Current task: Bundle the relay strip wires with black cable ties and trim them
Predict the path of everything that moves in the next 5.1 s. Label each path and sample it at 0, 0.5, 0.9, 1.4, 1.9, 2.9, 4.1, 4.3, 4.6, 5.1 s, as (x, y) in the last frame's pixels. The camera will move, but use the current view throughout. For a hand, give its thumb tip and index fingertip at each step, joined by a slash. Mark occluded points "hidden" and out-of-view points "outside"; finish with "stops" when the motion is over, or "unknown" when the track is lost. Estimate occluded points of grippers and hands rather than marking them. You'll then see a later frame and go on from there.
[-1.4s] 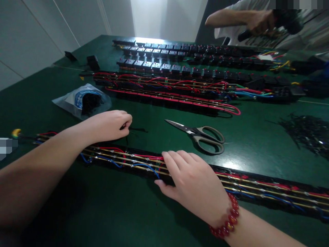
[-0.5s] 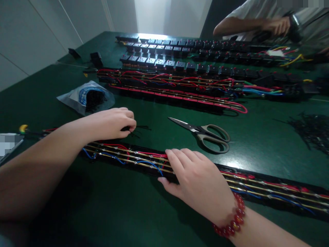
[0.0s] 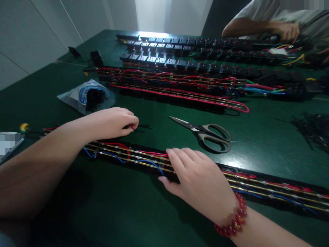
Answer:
black cable tie: (138, 129) (141, 127) (141, 131) (165, 145) (172, 157) (171, 159) (167, 159) (165, 155) (166, 149) (165, 149)
left hand: (132, 128)/(132, 131) (135, 126)/(137, 124) (134, 128)/(132, 130) (155, 145)/(156, 150) (165, 153)/(166, 156) (153, 150)/(165, 152) (158, 146)/(163, 152) (158, 147)/(165, 151) (162, 150)/(173, 139) (162, 151)/(165, 151)
right hand: (162, 172)/(165, 153) (162, 172)/(166, 153) (162, 172)/(166, 153) (164, 164)/(168, 152) (177, 156)/(173, 157) (179, 158)/(183, 157) (170, 164)/(167, 173) (172, 161)/(168, 170) (172, 162)/(167, 169) (171, 164)/(166, 167)

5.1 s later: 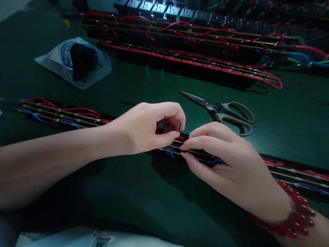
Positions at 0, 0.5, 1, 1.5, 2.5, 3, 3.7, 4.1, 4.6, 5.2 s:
black cable tie: (180, 130) (186, 137) (182, 133) (183, 135) (185, 136) (186, 136) (186, 134) (186, 133) stops
left hand: (175, 132)/(180, 132) (177, 132)/(181, 138) (173, 131)/(179, 137) (175, 131)/(177, 137) (178, 131)/(181, 137) (176, 129)/(184, 136) (180, 130)/(180, 138) (177, 131)/(181, 139) (176, 131)/(179, 140) (175, 129)/(175, 136)
right hand: (187, 147)/(180, 151) (187, 146)/(179, 148) (185, 139)/(179, 146) (189, 135)/(184, 137) (188, 138)/(184, 140) (192, 136)/(188, 137) (190, 134)/(183, 138) (193, 134)/(189, 139) (193, 133)/(192, 140) (187, 135)/(187, 134)

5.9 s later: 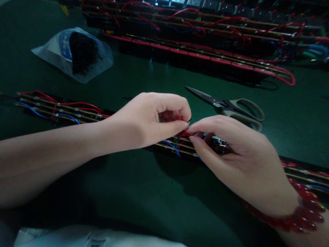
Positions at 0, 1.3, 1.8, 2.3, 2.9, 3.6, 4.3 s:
left hand: (184, 124)/(181, 130) (186, 120)/(182, 124) (182, 117)/(181, 123) (185, 120)/(182, 123) (184, 125)/(185, 127) (183, 124)/(184, 128) (183, 123)/(185, 126)
right hand: (193, 135)/(183, 133) (193, 137)/(182, 137) (194, 138)/(184, 143) (193, 136)/(184, 143) (193, 137)/(182, 142) (192, 137)/(183, 141) (192, 138)/(183, 139)

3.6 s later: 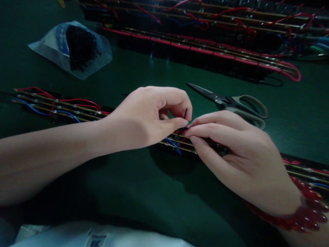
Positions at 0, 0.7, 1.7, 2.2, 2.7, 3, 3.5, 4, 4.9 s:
black cable tie: (185, 117) (185, 116) (187, 114) (180, 115) (188, 121) (188, 120) (191, 124) (188, 118) (183, 116)
left hand: (185, 121)/(185, 126) (185, 120)/(186, 123) (189, 114)/(190, 121) (185, 117)/(184, 123) (178, 125)/(182, 129) (178, 125)/(182, 129) (178, 128)/(186, 135) (183, 121)/(183, 127) (177, 119)/(179, 123)

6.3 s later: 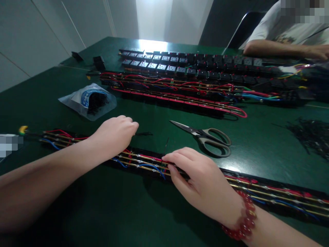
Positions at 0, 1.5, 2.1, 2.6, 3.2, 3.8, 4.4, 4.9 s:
black cable tie: (142, 134) (168, 139) (171, 149) (169, 153) (169, 156) (171, 158) (164, 168) (170, 162)
left hand: (131, 130)/(132, 135) (152, 144)/(152, 146) (156, 150)/(155, 152) (158, 154)/(157, 156) (162, 172)/(162, 166) (159, 162)/(164, 167) (158, 164)/(161, 175) (161, 170)/(159, 172)
right hand: (172, 163)/(162, 164) (176, 152)/(169, 151) (177, 150)/(171, 150) (179, 148)/(171, 155) (178, 148)/(172, 153) (177, 150)/(172, 156) (170, 159)/(168, 159) (174, 157)/(166, 159)

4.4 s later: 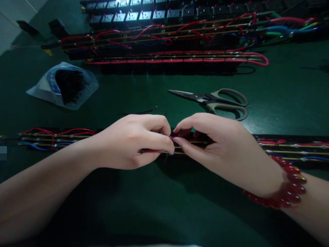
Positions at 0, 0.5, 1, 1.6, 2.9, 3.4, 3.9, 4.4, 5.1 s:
black cable tie: (170, 147) (177, 139) (177, 140) (175, 143) (173, 145) (173, 145) (164, 147) (164, 147) (172, 144)
left hand: (163, 144)/(168, 155) (168, 150)/(165, 152) (170, 153)/(168, 150) (174, 152)/(171, 154) (174, 149)/(170, 150) (174, 145)/(171, 149) (173, 142)/(171, 148) (173, 143)/(170, 148) (170, 142)/(170, 147)
right hand: (176, 136)/(175, 136) (181, 133)/(171, 137) (180, 133)/(172, 138) (178, 135)/(175, 139) (180, 140)/(177, 143) (180, 141)/(177, 146) (183, 139)/(176, 146) (179, 143)/(176, 148) (181, 141)/(177, 150)

